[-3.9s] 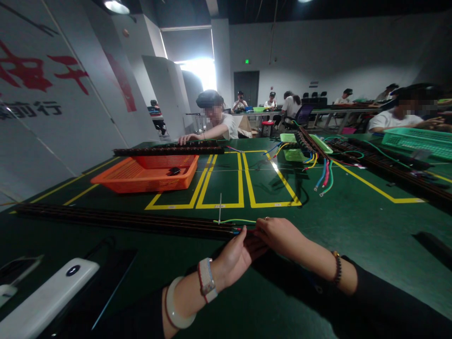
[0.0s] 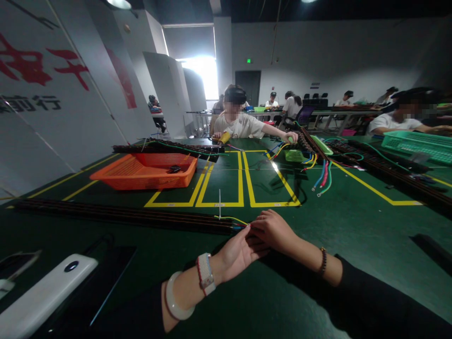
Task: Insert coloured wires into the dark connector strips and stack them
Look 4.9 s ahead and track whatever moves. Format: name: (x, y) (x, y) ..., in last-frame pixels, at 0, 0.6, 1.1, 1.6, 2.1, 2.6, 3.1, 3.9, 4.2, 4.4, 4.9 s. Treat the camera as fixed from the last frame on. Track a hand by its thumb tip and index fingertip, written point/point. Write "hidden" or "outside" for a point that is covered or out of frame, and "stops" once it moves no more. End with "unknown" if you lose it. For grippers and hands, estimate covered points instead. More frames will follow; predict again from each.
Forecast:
left hand: (252, 226)/(261, 230) (248, 226)/(249, 229) (248, 224)/(253, 228) (247, 223)/(257, 228) (248, 225)/(255, 228) (248, 225)/(257, 227) (248, 225)/(256, 229) (253, 228)/(264, 233) (253, 231)/(255, 242) (255, 233)/(260, 241) (256, 231)/(256, 246)
right hand: (251, 230)/(255, 234) (250, 235)/(251, 234) (259, 232)/(258, 235) (259, 216)/(262, 220) (258, 220)/(265, 222) (262, 227)/(269, 232) (259, 224)/(268, 225) (271, 234)/(261, 232) unknown

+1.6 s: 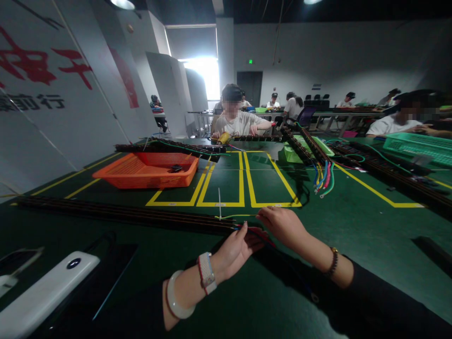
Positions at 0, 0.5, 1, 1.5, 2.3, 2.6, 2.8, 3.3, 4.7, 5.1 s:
left hand: (248, 223)/(258, 228) (249, 225)/(257, 228) (249, 225)/(258, 227) (249, 225)/(258, 229) (254, 228)/(265, 234) (254, 231)/(256, 242) (256, 233)/(261, 241) (257, 231)/(257, 246) (253, 226)/(267, 239) (250, 227)/(258, 231)
right hand: (260, 216)/(263, 220) (259, 220)/(266, 222) (262, 227)/(270, 232) (260, 224)/(269, 226) (272, 235)/(262, 232) unknown

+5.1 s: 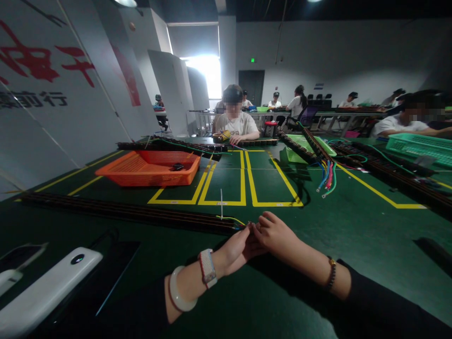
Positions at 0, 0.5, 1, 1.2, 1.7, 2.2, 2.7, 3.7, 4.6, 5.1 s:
left hand: (252, 225)/(259, 230) (251, 226)/(255, 231) (252, 225)/(256, 230) (251, 221)/(260, 232) (253, 226)/(262, 231) (253, 225)/(260, 232) (253, 226)/(261, 232) (253, 226)/(261, 230) (262, 236)/(270, 240) (262, 235)/(267, 242)
right hand: (256, 233)/(251, 229) (256, 236)/(259, 236) (260, 240)/(261, 238) (265, 229)/(264, 229) (263, 222)/(269, 225) (264, 235)/(271, 240) (265, 224)/(272, 229) (270, 241)/(258, 230) (272, 236)/(261, 234) (263, 222)/(263, 220)

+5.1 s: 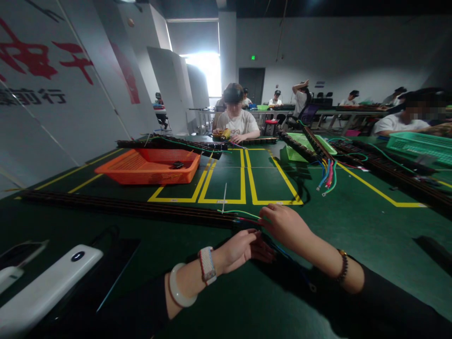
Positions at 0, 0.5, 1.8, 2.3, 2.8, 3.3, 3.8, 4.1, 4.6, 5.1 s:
left hand: (261, 233)/(267, 240) (261, 232)/(265, 247) (255, 223)/(268, 234) (255, 225)/(260, 230) (255, 227)/(258, 231) (257, 231)/(259, 234) (257, 229)/(261, 233) (257, 228)/(259, 233) (255, 226)/(261, 232) (254, 221)/(262, 234)
right hand: (262, 220)/(263, 219) (255, 230)/(256, 230) (256, 228)/(261, 231) (259, 236)/(254, 231) (260, 238)/(256, 235) (261, 241)/(256, 235) (258, 243)/(258, 237) (261, 243)/(256, 236) (263, 243)/(257, 235) (265, 240)/(265, 236)

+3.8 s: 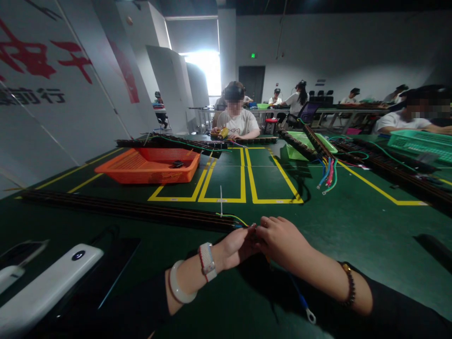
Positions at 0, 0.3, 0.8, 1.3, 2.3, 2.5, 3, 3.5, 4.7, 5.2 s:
right hand: (258, 242)/(258, 235) (261, 242)/(256, 235) (263, 242)/(258, 233) (266, 239)/(265, 235) (260, 239)/(265, 236) (265, 236)/(267, 237) (266, 220)/(273, 226) (264, 255)/(258, 230) (269, 239)/(264, 239) unknown

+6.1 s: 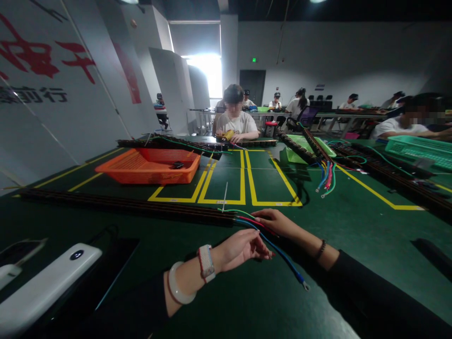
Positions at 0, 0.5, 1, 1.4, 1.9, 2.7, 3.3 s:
dark connector strip with coloured wires: (141, 208) (141, 207) (141, 208) (141, 209) (141, 209) (169, 209) (163, 211)
left hand: (259, 231)/(264, 246) (260, 230)/(263, 243) (256, 226)/(269, 238) (254, 226)/(266, 236) (253, 224)/(262, 229) (255, 237)/(248, 221) (255, 244)/(255, 230)
right hand: (256, 219)/(250, 217) (255, 229)/(257, 233) (256, 228)/(260, 232) (258, 229)/(259, 229) (261, 228)/(258, 227) (338, 217)/(329, 214) (225, 219)/(224, 188)

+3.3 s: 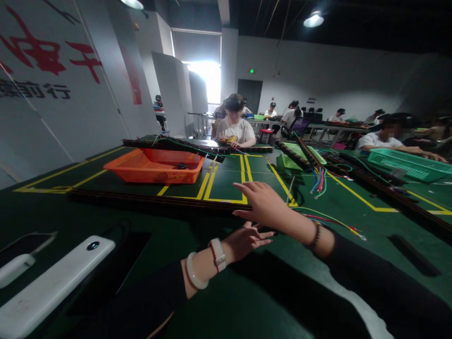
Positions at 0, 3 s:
dark connector strip with coloured wires: (182, 204) (292, 151)
right hand: (236, 213)/(235, 186) (303, 156)/(311, 154)

